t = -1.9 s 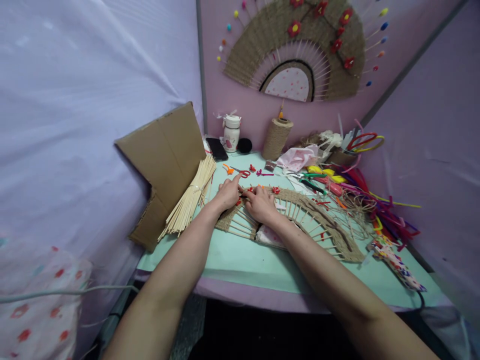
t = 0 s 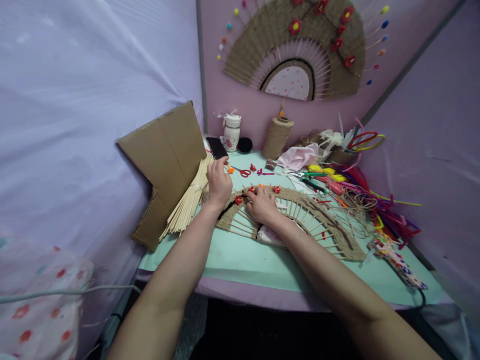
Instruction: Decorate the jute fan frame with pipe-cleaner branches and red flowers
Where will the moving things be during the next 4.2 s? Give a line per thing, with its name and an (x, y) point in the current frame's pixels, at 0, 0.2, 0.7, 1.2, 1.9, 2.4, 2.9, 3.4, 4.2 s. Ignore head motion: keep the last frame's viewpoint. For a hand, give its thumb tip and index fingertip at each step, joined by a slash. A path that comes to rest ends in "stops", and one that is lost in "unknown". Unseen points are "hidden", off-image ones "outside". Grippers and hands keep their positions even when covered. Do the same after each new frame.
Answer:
left hand: (223, 175)/(228, 157) (218, 171)/(217, 150) (217, 170)/(217, 150) (220, 171)/(219, 150) (240, 190)/(250, 192) (243, 192)/(251, 193) (247, 192)/(252, 196) (246, 191)/(252, 194) (237, 175)/(240, 169)
right hand: (247, 201)/(243, 194) (247, 201)/(243, 195) (247, 201)/(243, 195) (253, 199)/(250, 190) (296, 215)/(288, 209) (298, 216)/(290, 210) (296, 215)/(288, 210) (294, 217)/(287, 212) (315, 220)/(306, 216)

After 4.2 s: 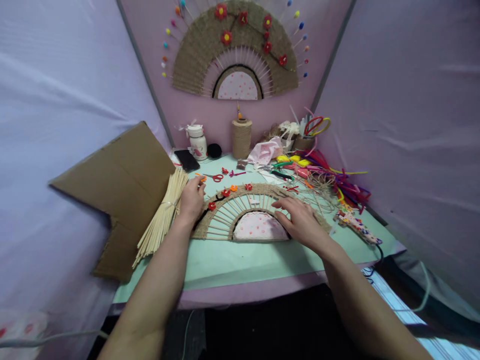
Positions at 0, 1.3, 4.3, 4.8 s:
long black pipe cleaner: hidden hidden (362, 190) (390, 194)
left hand: (204, 184)/(207, 178) (230, 172)/(225, 158) (357, 174)/(351, 172) unknown
right hand: (278, 211)/(272, 208) (374, 197)/(367, 199) (368, 194)/(368, 195) (431, 221)/(422, 222)

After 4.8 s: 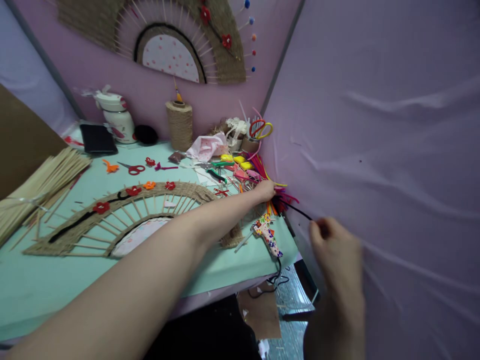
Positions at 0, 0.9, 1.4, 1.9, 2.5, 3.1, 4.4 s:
long black pipe cleaner: (299, 211) (187, 156) (217, 181) (212, 190) (196, 193) (212, 195) (174, 174)
right hand: (318, 241)/(315, 240) (169, 217)/(178, 225) (165, 191)/(173, 192) (175, 190)/(179, 191) (168, 194)/(173, 195) (181, 191)/(188, 192) (159, 178)/(157, 181)

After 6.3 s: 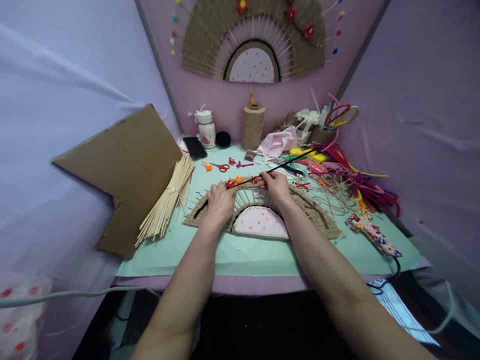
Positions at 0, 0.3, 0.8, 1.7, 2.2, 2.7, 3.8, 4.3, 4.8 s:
long black pipe cleaner: (274, 169) (274, 168) (278, 168) (268, 185) (270, 186) (268, 189) (263, 189) (265, 187) (269, 182)
left hand: (233, 193)/(237, 189) (242, 194)/(237, 188) (243, 193)/(236, 187) (246, 195)/(238, 188) (246, 194)/(238, 188) (247, 194)/(238, 188) (247, 191)/(238, 188) (246, 192)/(238, 188) (233, 181)/(235, 182)
right hand: (261, 172)/(259, 175) (261, 173)/(259, 176) (256, 173)/(254, 176) (247, 186)/(242, 188) (248, 187)/(243, 189) (248, 187)/(242, 188) (247, 186)/(242, 185) (247, 184)/(243, 184) (247, 181)/(243, 181)

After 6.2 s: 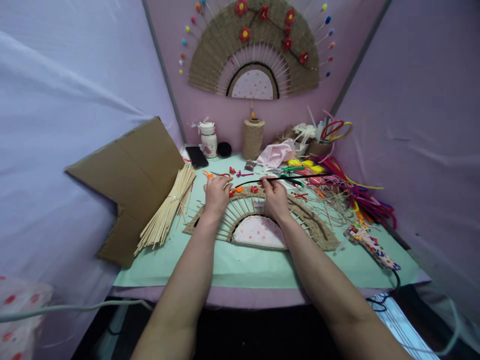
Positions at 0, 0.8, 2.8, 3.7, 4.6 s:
long black pipe cleaner: (281, 178) (283, 180) (233, 147) (232, 152) (263, 164)
green-handled shears: hidden hidden (295, 158) (248, 187) (262, 191)
left hand: (229, 183)/(233, 180) (236, 187)/(240, 186) (233, 177)/(230, 179) (240, 181)/(237, 183) (245, 188)/(247, 188)
right hand: (264, 179)/(260, 179) (256, 183)/(252, 183) (292, 166)/(291, 165) (243, 212)/(240, 192) (271, 213)/(262, 200)

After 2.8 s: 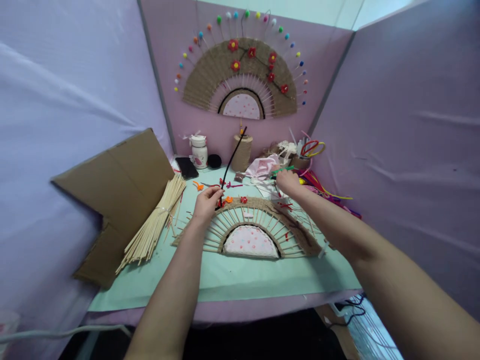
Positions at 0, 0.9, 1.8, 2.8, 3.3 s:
long black pipe cleaner: (229, 162) (227, 167) (255, 178) stops
green-handled shears: (281, 172) (241, 198) (252, 202) (266, 179) hidden
left hand: (226, 189)/(222, 191) (231, 193)/(228, 194) (236, 199)/(238, 199) (226, 191)/(222, 192) (229, 198)/(229, 193)
right hand: (278, 179)/(277, 178) (237, 222)/(233, 202) (261, 223)/(252, 211) (266, 187)/(274, 173) (242, 191)/(240, 187)

